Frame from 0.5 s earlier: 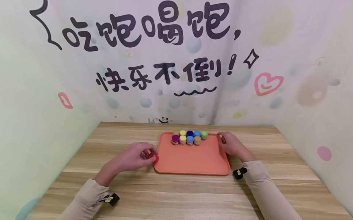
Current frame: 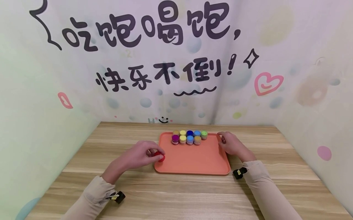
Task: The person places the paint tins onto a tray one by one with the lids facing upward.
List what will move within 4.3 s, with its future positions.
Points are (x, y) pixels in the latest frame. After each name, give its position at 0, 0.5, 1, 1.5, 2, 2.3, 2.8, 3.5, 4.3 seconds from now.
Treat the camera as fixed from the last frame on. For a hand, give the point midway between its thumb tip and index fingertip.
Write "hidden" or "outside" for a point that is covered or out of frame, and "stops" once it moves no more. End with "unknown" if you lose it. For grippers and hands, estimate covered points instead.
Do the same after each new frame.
small red paint tin: (160, 157) (167, 153) (177, 151) (186, 146) (192, 142) (196, 140) (199, 136) (204, 136) (205, 140)
left hand: (163, 157) (170, 155) (178, 152) (187, 148) (195, 145) (198, 143) (201, 136) (206, 137) (205, 140)

